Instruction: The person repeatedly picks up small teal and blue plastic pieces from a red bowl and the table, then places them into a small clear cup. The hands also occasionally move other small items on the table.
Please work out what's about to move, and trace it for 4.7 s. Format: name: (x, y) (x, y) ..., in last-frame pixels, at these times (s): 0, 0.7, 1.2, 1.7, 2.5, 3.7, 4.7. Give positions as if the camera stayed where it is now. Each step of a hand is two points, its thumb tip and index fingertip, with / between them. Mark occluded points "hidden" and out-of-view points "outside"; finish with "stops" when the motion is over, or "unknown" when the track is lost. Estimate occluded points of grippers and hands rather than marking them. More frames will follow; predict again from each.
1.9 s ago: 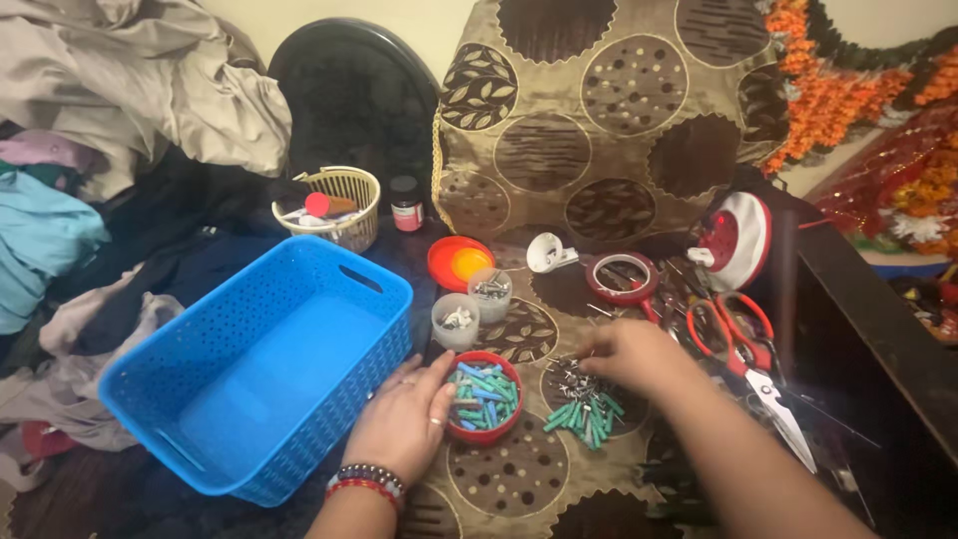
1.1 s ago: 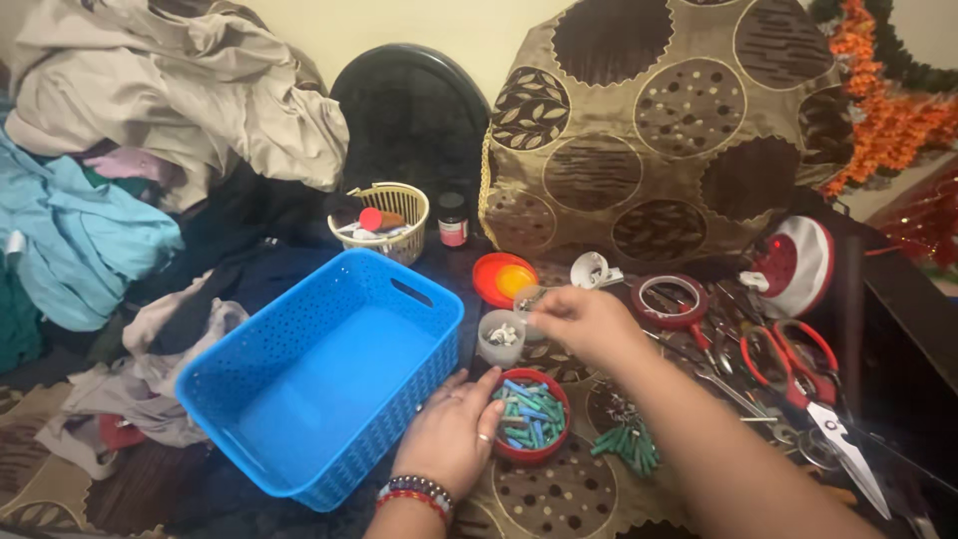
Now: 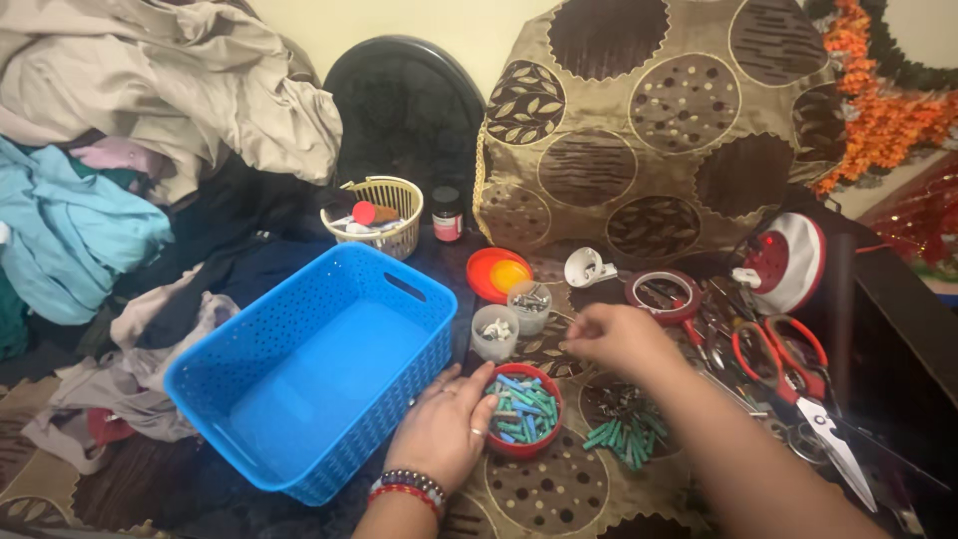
metal screw: hidden hidden (557, 354) (545, 283) hidden hidden hidden
right hand: (575, 349)/(578, 338) (612, 401)/(618, 386) (571, 355)/(581, 353) (565, 281)/(565, 282) (615, 375)/(614, 356) (584, 381)/(588, 370) (553, 338)/(551, 327)

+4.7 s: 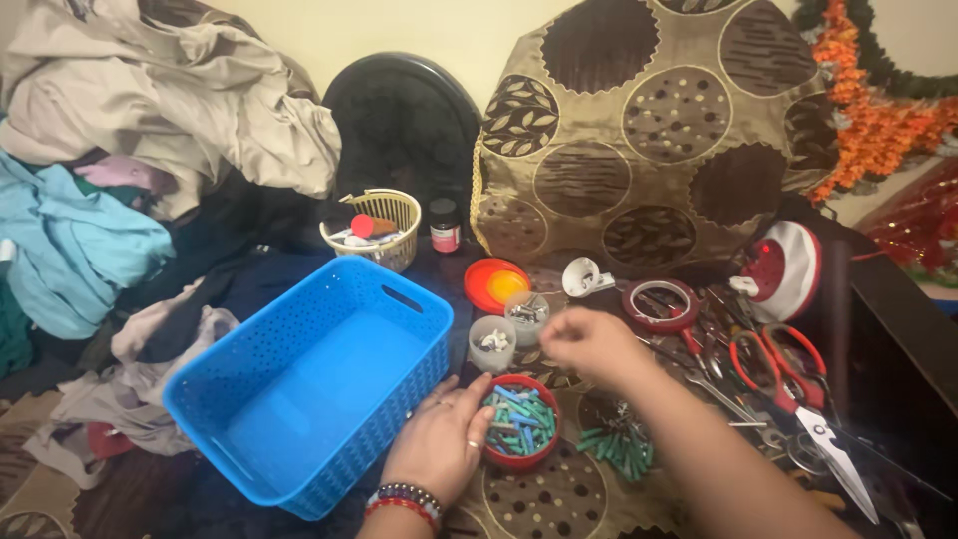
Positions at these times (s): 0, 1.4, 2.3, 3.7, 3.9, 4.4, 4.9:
right hand: (547, 350)/(546, 338) (604, 449)/(583, 418) (588, 426)/(588, 403) (604, 448)/(593, 431) (605, 437)/(608, 426) (577, 379)/(569, 363) (562, 381)/(560, 368)

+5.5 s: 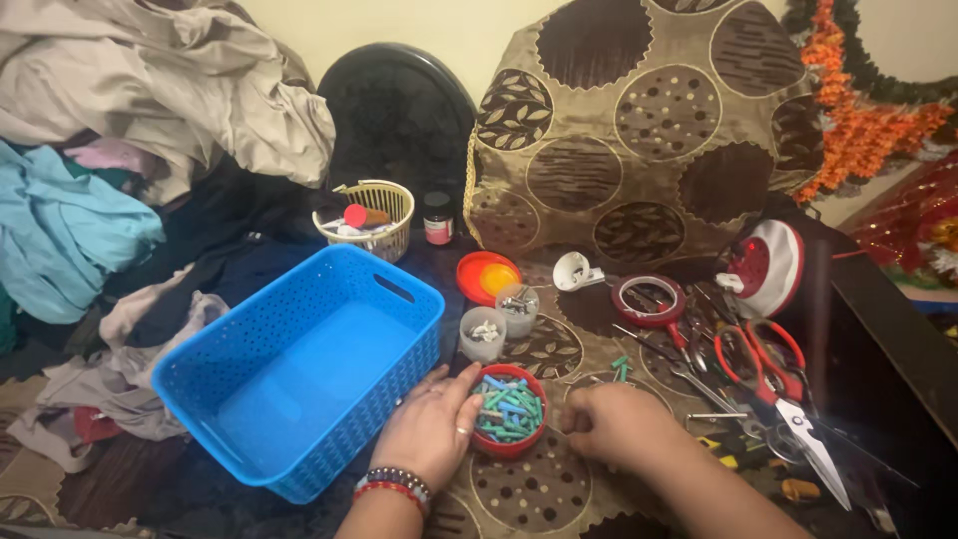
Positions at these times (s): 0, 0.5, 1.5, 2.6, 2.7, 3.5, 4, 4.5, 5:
metal screw: (563, 433) (518, 301) hidden hidden hidden hidden hidden hidden hidden
right hand: (576, 447)/(575, 429) (535, 314)/(538, 304) (580, 384)/(567, 362) (563, 381)/(559, 377) (566, 384)/(561, 377) (570, 337)/(566, 325) (558, 389)/(565, 382) (538, 316)/(542, 310) (557, 382)/(561, 371)

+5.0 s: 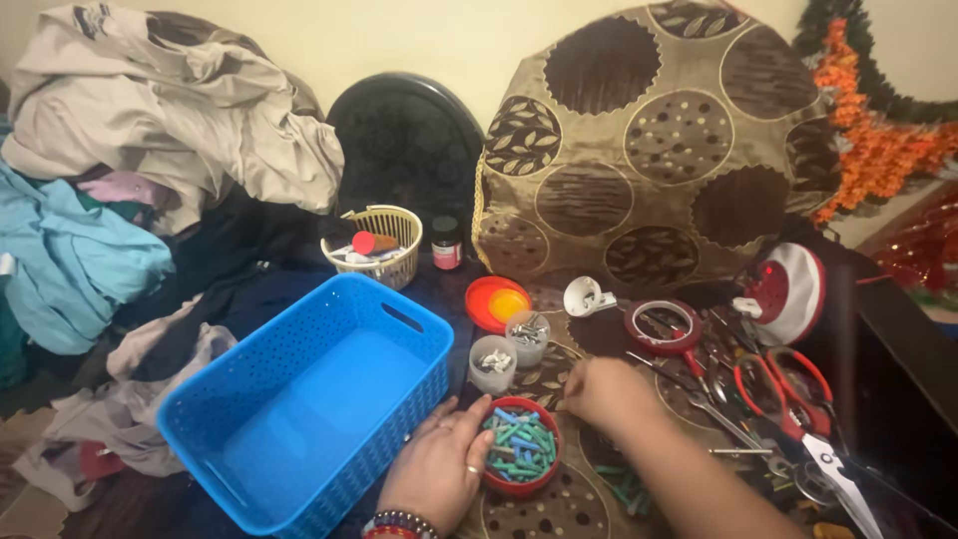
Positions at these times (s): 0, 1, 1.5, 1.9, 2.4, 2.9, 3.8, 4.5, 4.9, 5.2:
teal plastic wall plug: hidden hidden hidden (628, 392) (628, 392) (628, 386) (533, 393) hidden hidden hidden
metal screw: hidden hidden hidden hidden (610, 394) (610, 394) hidden hidden hidden (592, 386)
right hand: (570, 411)/(574, 399) (602, 417)/(612, 402) (524, 344)/(524, 334) (648, 384)/(644, 368) (634, 401)/(633, 385) (635, 390)/(637, 375) (543, 401)/(537, 383) (610, 413)/(610, 390) (610, 371)/(614, 362) (601, 398)/(611, 392)

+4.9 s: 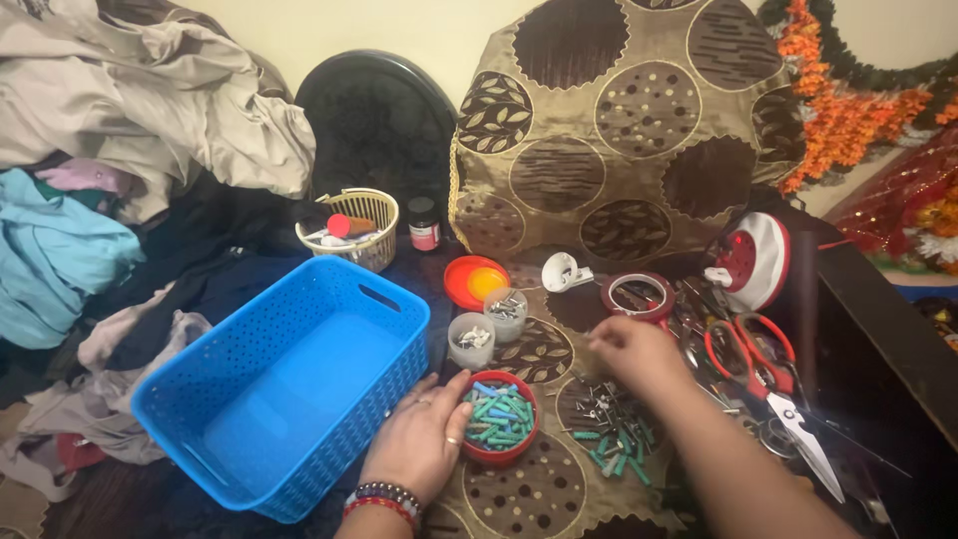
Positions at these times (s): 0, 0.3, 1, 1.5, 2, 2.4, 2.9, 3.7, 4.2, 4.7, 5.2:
small clear cup of metal screws: (506, 313) (506, 313) (506, 313) (511, 319) (552, 322) stops
metal screw: hidden (577, 364) (516, 297) hidden hidden hidden hidden hidden hidden hidden hidden
right hand: (594, 349)/(598, 340) (585, 375)/(595, 369) (518, 306)/(517, 296) (531, 317)/(532, 304) (583, 307)/(580, 294) (582, 415)/(584, 394) (581, 414)/(587, 400) (565, 323)/(552, 310) (617, 396)/(617, 377) (602, 353)/(598, 344) (515, 317)/(510, 310)

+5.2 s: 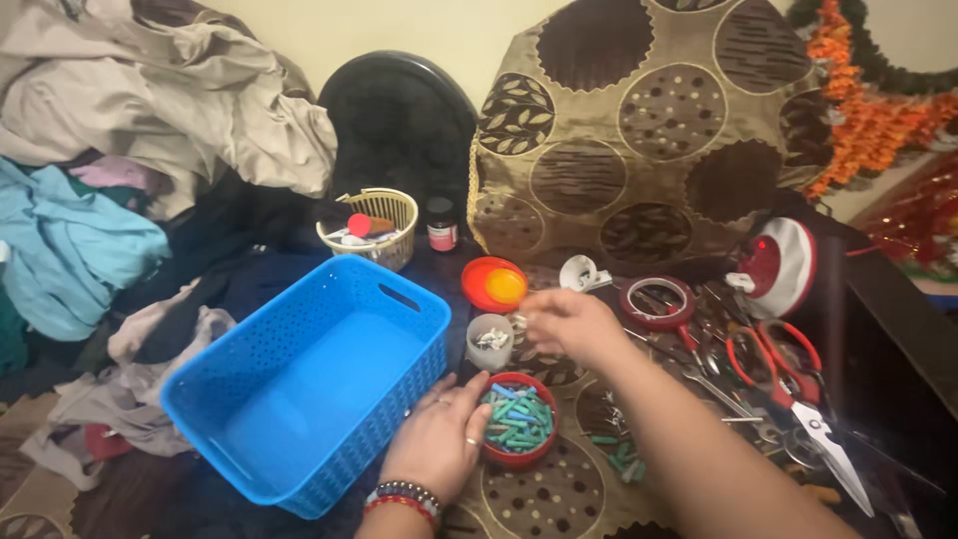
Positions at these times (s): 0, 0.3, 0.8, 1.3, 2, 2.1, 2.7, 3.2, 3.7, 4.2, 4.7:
right hand: (531, 319)/(526, 312) (570, 351)/(569, 345) (590, 420)/(589, 405) (585, 405)/(586, 389) (617, 393)/(614, 381) (621, 423)/(617, 410) (527, 339)/(532, 333) (644, 404)/(646, 375) (614, 393)/(613, 379) (592, 404)/(591, 388) (626, 307)/(623, 294)

